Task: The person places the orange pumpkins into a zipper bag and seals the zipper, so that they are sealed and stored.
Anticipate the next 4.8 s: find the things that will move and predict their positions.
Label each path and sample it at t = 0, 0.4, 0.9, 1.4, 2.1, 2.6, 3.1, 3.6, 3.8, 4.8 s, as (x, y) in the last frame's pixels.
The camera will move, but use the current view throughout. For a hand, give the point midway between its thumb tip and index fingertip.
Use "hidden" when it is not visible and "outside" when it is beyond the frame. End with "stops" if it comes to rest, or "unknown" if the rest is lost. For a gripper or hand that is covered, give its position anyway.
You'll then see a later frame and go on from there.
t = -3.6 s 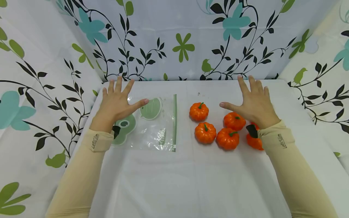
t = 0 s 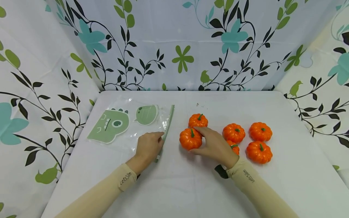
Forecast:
clear zipper bag with green dinosaur print: (133, 127) (133, 126) (133, 127) (137, 125) (142, 126) (145, 126) (143, 124) (142, 123) (139, 125) (134, 127)
small orange pumpkin: (190, 139) (187, 139) (189, 138) (183, 133) (175, 135) (173, 136) (172, 132) (167, 129) (164, 128) (153, 128)
left hand: (160, 137) (159, 145) (155, 144) (157, 137) (161, 134) (165, 135) (166, 136) (166, 134) stops
right hand: (189, 139) (185, 138) (187, 138) (181, 133) (172, 136) (167, 138) (170, 133) (169, 133) (168, 133) (163, 139)

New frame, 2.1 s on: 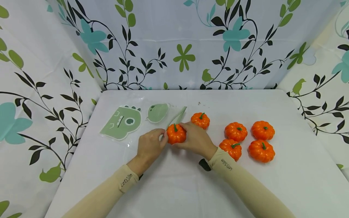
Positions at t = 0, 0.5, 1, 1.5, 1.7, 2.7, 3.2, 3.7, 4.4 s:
clear zipper bag with green dinosaur print: (143, 125) (147, 125) (145, 123) (143, 122) (141, 124) (136, 126) stops
small orange pumpkin: (176, 134) (175, 136) (173, 131) (168, 128) (165, 128) (155, 127) (164, 122) (157, 126) (146, 131)
right hand: (173, 135) (169, 137) (171, 132) (170, 132) (170, 132) (164, 138) (173, 126) (167, 128) (164, 140)

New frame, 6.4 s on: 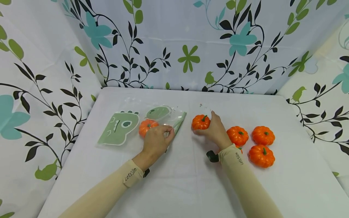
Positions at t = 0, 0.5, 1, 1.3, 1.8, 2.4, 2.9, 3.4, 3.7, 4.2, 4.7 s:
small orange pumpkin: (149, 129) (149, 129) (149, 129) (149, 129) (149, 129) (143, 134) (143, 133) (136, 134) (132, 134) stops
small orange pumpkin: (201, 124) (195, 127) (182, 132) (179, 132) (169, 130) (162, 131) (163, 130) (154, 132) (148, 136) stops
left hand: (170, 129) (170, 130) (171, 130) (170, 131) (173, 134) (174, 134) (173, 133) (174, 133) (174, 133) (170, 137) (171, 136)
right hand: (201, 120) (194, 126) (181, 132) (177, 132) (169, 132) (167, 132) (170, 133) (169, 134) (168, 138) (189, 129) (223, 131)

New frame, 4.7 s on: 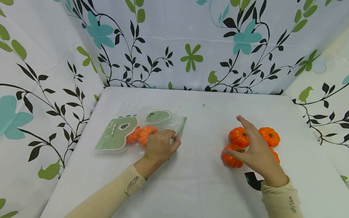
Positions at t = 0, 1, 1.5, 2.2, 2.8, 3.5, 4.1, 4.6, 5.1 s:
small orange pumpkin: (132, 134) (132, 134) (132, 134) (132, 134) (132, 134) (132, 137) (132, 137) (128, 141) hidden
small orange pumpkin: (233, 156) (234, 155) (229, 154) (190, 135) (176, 132) (170, 127) (169, 127) (163, 125) (157, 125)
right hand: (226, 133) (232, 155) (227, 153) (186, 136) (176, 134) (173, 128) (179, 133) (173, 132) (167, 131)

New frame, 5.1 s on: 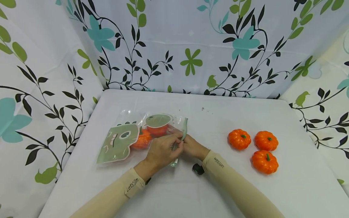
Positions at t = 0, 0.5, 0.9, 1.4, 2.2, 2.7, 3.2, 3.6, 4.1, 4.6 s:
small orange pumpkin: (239, 139) (239, 139) (239, 139) (239, 139) (239, 139) (231, 139) (200, 142) (187, 142) (179, 141) (171, 139)
right hand: (167, 134) (188, 143) (216, 133) (237, 128) (238, 138) (228, 139) (199, 141) (184, 141) (178, 141) (172, 141)

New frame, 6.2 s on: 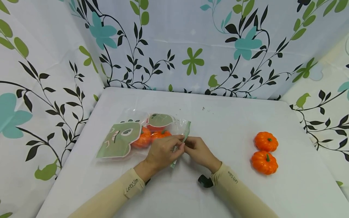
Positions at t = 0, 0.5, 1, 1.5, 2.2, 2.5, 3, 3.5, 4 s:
small orange pumpkin: (264, 162) (264, 162) (264, 162) (264, 162) (264, 162) (264, 162) (264, 162) (264, 162) (255, 161)
right hand: (176, 143) (173, 144) (185, 140) (238, 133) (277, 150) (274, 155) (266, 159) (262, 160) (251, 160)

